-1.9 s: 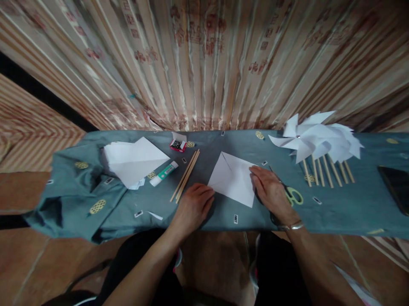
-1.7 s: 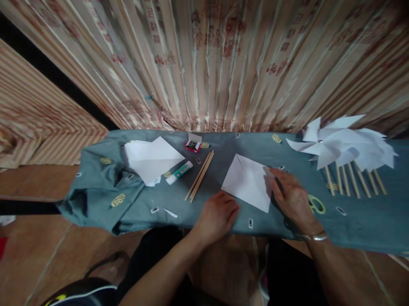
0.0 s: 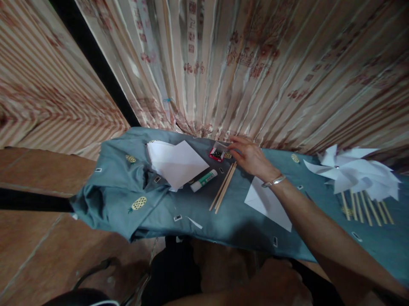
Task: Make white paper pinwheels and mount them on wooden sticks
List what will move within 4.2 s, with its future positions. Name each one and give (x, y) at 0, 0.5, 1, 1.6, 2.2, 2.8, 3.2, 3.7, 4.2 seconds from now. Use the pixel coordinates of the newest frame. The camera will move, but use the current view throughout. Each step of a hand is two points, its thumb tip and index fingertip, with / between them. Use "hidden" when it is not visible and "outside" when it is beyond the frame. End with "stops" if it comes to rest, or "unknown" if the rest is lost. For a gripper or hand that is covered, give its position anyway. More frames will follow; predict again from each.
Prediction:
white paper square with diagonal cuts: (266, 201) (266, 201) (266, 201) (266, 201) (266, 201) (266, 201) (271, 193) stops
green and white glue stick: (206, 178) (203, 180) (226, 184) (289, 218) (305, 193) (295, 189) (290, 190) (288, 188) (287, 187)
white glue stick cap: (196, 186) (195, 187) (213, 181) (271, 214) (246, 187) (241, 181) (237, 177) stops
right hand: (232, 151)/(225, 150) (214, 181)/(210, 180) (224, 188)/(221, 184) (293, 225)/(286, 214) (311, 190)/(304, 193) (292, 189)/(291, 188) (285, 191)/(285, 189) (281, 190)/(283, 190) (280, 190)/(283, 190)

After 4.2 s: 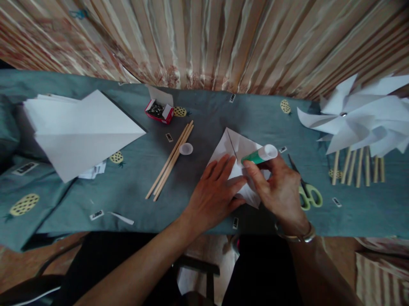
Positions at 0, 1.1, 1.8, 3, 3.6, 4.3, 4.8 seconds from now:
green and white glue stick: (258, 156) (258, 161) (261, 163) (257, 158) (260, 161) (294, 156) (261, 169)
white glue stick cap: (186, 149) (186, 149) (186, 149) (186, 149) (186, 149) (201, 158) (213, 165)
left hand: (244, 202)/(246, 179) (243, 200)/(247, 176) (243, 201)/(247, 177) (243, 201)/(246, 178) (244, 201)/(247, 177) (201, 161)/(201, 131) (209, 168)/(219, 156)
right hand: (246, 163)/(252, 161) (246, 169)/(251, 168) (249, 171)/(256, 168) (245, 165)/(251, 163) (247, 169)/(254, 168) (301, 159)/(297, 160) (273, 170)/(262, 168)

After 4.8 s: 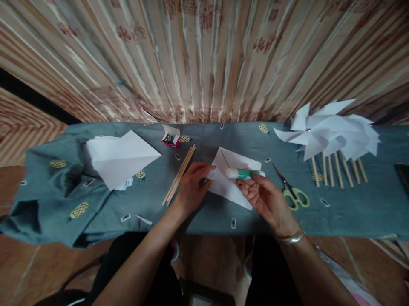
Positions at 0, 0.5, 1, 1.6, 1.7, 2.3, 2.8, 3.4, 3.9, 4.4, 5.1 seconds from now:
green and white glue stick: (245, 174) (239, 181) (238, 185) (224, 190) (210, 180) (158, 176) stops
white glue stick cap: (210, 174) (213, 180) (215, 184) (206, 193) (192, 185) (144, 186) stops
left hand: (208, 177)/(214, 168) (214, 185)/(217, 175) (215, 187)/(219, 178) (213, 195)/(216, 185) (201, 189)/(202, 180) (155, 185)/(153, 174) (230, 204)/(233, 193) (232, 199)/(231, 197) (235, 205)/(233, 202) (235, 206)/(239, 195) (234, 200)/(237, 197)
right hand: (251, 174)/(246, 174) (244, 183)/(241, 177) (241, 186)/(239, 180) (229, 191)/(224, 185) (234, 189)/(228, 180) (263, 205)/(249, 191) (260, 206)/(245, 188) (255, 208)/(245, 188) (244, 205)/(240, 205) (243, 195)/(241, 196) (241, 192)/(241, 192)

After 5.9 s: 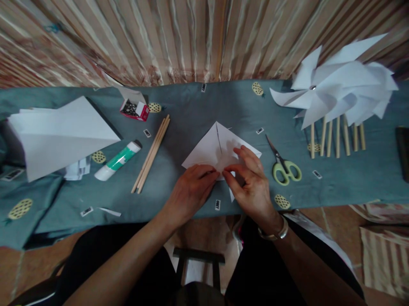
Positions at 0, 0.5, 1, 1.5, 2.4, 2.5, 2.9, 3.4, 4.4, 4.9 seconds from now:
white paper square with diagonal cuts: (222, 156) (222, 157) (221, 156) (220, 156) (211, 160) (211, 161) (211, 160) (212, 167) stops
left hand: (217, 182)/(220, 177) (216, 180)/(220, 177) (215, 181)/(221, 176) (217, 180)/(220, 178) (185, 167)/(198, 161) (190, 173)/(205, 164) (222, 188)/(220, 185) (209, 197)/(209, 197) (210, 201)/(218, 193) (210, 201)/(217, 193)
right hand: (227, 172)/(224, 172) (230, 173)/(221, 165) (231, 174)/(217, 165) (228, 172)/(214, 165) (246, 172)/(241, 159) (249, 171)/(243, 158) (248, 169)/(243, 156) (239, 194)/(231, 182) (219, 175)/(216, 176) (216, 175)/(215, 176)

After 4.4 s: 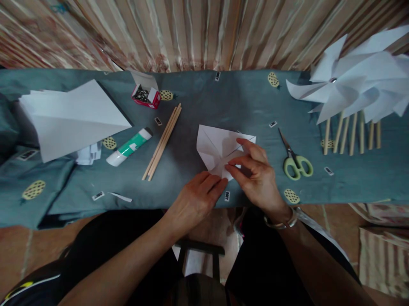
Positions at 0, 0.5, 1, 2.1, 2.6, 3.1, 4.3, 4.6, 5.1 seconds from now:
left hand: (220, 191)/(228, 183) (220, 191)/(227, 183) (220, 191)/(227, 183) (221, 190)/(225, 184) (218, 188)/(225, 181) (188, 165)/(200, 162) (217, 197)/(218, 198) (219, 198)/(219, 197) (232, 190)/(230, 188)
right hand: (230, 165)/(227, 167) (227, 165)/(226, 166) (228, 165)/(225, 167) (237, 170)/(218, 159) (255, 147)/(248, 129) (258, 166)/(250, 157) (245, 187)/(242, 184) (236, 184)/(239, 186) (231, 189)/(232, 188)

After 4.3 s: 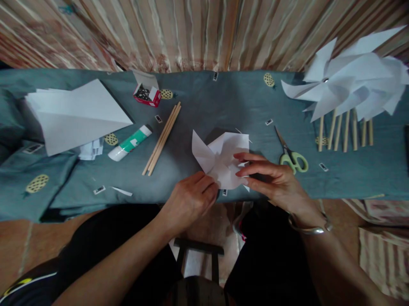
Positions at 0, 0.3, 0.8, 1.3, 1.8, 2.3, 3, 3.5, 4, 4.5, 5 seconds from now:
left hand: (215, 191)/(215, 193) (216, 192)/(217, 192) (229, 183)/(227, 182) (225, 180)/(227, 184) (224, 181)/(226, 185) (220, 180)/(222, 184) (218, 189)/(225, 179) (218, 190)/(226, 182) stops
right hand: (242, 180)/(238, 178) (233, 178)/(236, 179) (228, 182)/(229, 182) (228, 181)/(229, 182) (227, 181)/(227, 182) (229, 183)/(231, 183) (231, 169)/(231, 172) (227, 168)/(229, 171) (228, 168)/(229, 170) (228, 166)/(227, 169) (228, 167)/(219, 163)

